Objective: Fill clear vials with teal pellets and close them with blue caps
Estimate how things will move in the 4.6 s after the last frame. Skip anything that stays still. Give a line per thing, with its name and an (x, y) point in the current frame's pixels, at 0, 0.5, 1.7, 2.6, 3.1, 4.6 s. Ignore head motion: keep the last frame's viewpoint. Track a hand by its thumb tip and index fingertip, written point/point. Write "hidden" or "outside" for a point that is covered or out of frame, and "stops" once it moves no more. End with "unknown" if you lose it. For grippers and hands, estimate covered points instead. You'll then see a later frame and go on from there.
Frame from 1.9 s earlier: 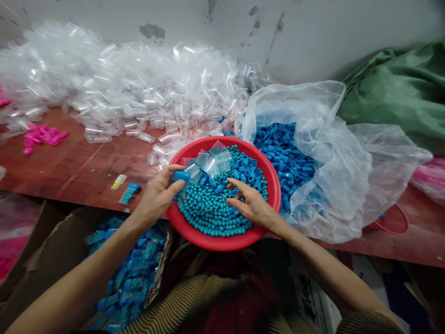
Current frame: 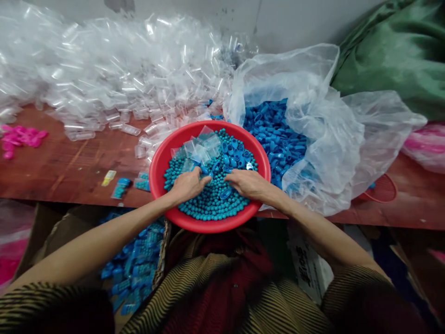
clear plastic vial: (189, 169) hidden (214, 181) (221, 180) stops
left hand: (211, 178)/(201, 174) (213, 177)/(210, 175) (221, 179)/(220, 177) (228, 178)/(227, 176) (223, 178)/(225, 176) (225, 180)/(223, 175)
right hand: (232, 183)/(227, 185) (223, 190)/(229, 184) (227, 175)/(226, 166) (240, 170)/(231, 161) (237, 171)/(228, 162) (233, 176)/(225, 168)

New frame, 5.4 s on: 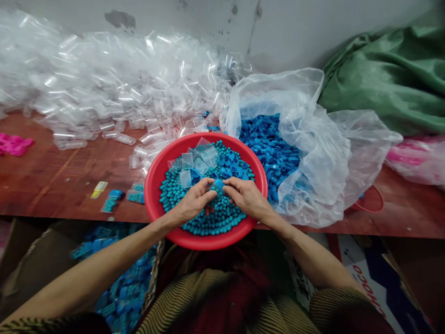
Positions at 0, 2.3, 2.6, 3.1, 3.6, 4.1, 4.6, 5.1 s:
clear plastic vial: (216, 193) hidden (141, 182) hidden hidden hidden hidden hidden
blue plastic cap: (218, 185) hidden (145, 173) hidden hidden hidden hidden hidden
clear plastic vial: hidden hidden hidden (187, 163) (189, 179) (202, 196) (210, 194) (217, 192)
blue plastic cap: hidden hidden hidden hidden hidden (222, 188) (235, 190) (232, 176)
right hand: (223, 187)/(218, 188) (216, 202)/(213, 184) (220, 199)/(216, 188) (221, 188)/(223, 181) (210, 180)/(211, 178) (228, 191)/(225, 190) (240, 191)/(240, 194) (234, 180)/(229, 175)

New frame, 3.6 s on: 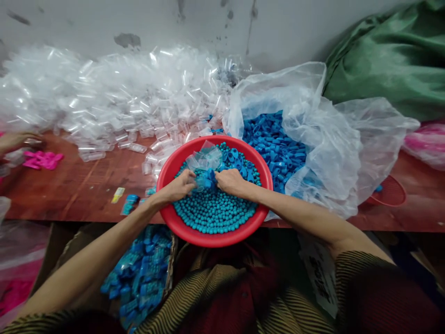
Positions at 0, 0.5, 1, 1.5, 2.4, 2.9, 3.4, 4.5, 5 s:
clear plastic vial: (197, 180) (209, 196) (216, 194) (223, 191) (230, 190) (223, 191) (219, 191) (216, 189) (198, 186)
blue plastic cap: hidden (228, 187) (241, 189) (237, 175) (240, 177) (226, 183) (221, 184) (216, 183) (198, 176)
left hand: (196, 184)/(197, 177) (212, 198)/(214, 194) (237, 199)/(230, 197) (227, 187)/(227, 185) (234, 187)/(233, 185) (232, 191)/(230, 181) (229, 188)/(225, 181) (229, 186)/(225, 182) (203, 180)/(200, 171)
right hand: (216, 181)/(217, 178) (234, 190)/(231, 189) (246, 190)/(247, 192) (238, 179)/(234, 175) (246, 178)/(240, 175) (233, 184)/(227, 188) (230, 190)/(222, 189) (213, 207)/(213, 172) (224, 206)/(220, 172)

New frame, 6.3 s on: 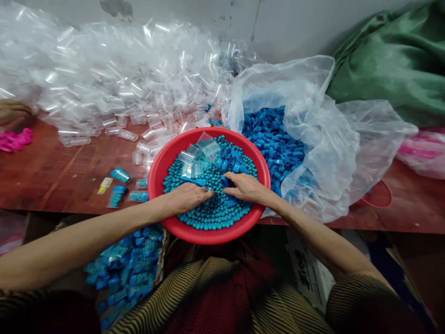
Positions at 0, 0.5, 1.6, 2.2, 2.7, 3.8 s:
clear plastic vial: (205, 193) hidden (214, 181) (214, 184) (212, 191) (207, 190)
blue plastic cap: (226, 180) (230, 167) (221, 175) (216, 177) (214, 184) (207, 184)
left hand: (202, 199)/(211, 196) (208, 198)/(206, 196) (223, 180)/(217, 178) (222, 184)/(220, 171) (222, 186)/(219, 179) (214, 187)/(213, 181)
right hand: (224, 189)/(224, 182) (232, 174)/(228, 168) (229, 178)/(220, 171) (223, 178)/(220, 183) (227, 187)/(219, 176) (201, 209)/(204, 173)

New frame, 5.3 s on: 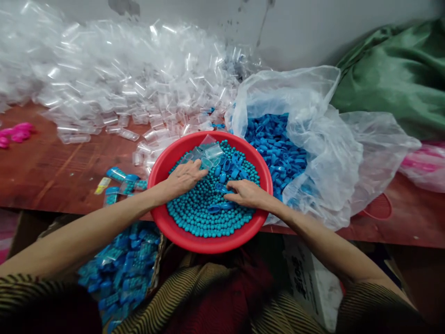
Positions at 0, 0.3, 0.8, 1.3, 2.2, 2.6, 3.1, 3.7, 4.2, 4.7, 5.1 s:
clear plastic vial: (195, 167) (199, 178) (215, 192) (206, 188) (202, 194) (207, 192) (210, 192) (210, 194) (209, 196) stops
blue plastic cap: hidden hidden hidden hidden (219, 181) (213, 186) (216, 186) (213, 187) (212, 188) (213, 188) (211, 192)
left hand: (199, 176)/(204, 176) (204, 193)/(202, 189) (233, 188)/(225, 190) (210, 185)/(207, 183) (208, 190)/(205, 187) (213, 194)/(209, 185) (215, 196)/(216, 177) (217, 196)/(217, 180) (216, 191)/(213, 183) (220, 195)/(217, 178) (222, 198)/(220, 189)
right hand: (225, 196)/(227, 194) (232, 185)/(228, 175) (240, 182)/(232, 164) unknown

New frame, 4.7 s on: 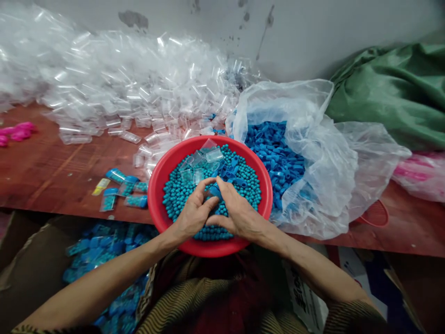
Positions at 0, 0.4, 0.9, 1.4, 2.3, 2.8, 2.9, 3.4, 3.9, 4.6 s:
clear plastic vial: (212, 197) (212, 200) (208, 198) (205, 197) (139, 175) stops
blue plastic cap: (214, 190) (211, 194) (208, 194) (206, 186) (137, 169) stops
clear plastic vial: hidden hidden hidden hidden (198, 177) (201, 173) (202, 173) (210, 182) (220, 192) (222, 191)
left hand: (221, 196)/(219, 181) (224, 200)/(221, 191) (218, 197)/(218, 191) (211, 191)/(210, 181) (160, 180)/(159, 171) unknown
right hand: (209, 210)/(212, 176) (205, 229)/(209, 180) (204, 216)/(206, 179) (206, 223)/(214, 168) (203, 209)/(205, 204) (216, 212)/(218, 211) (220, 211)/(222, 211) (236, 195)/(237, 197) (239, 183)/(234, 174) (237, 186)/(232, 176)

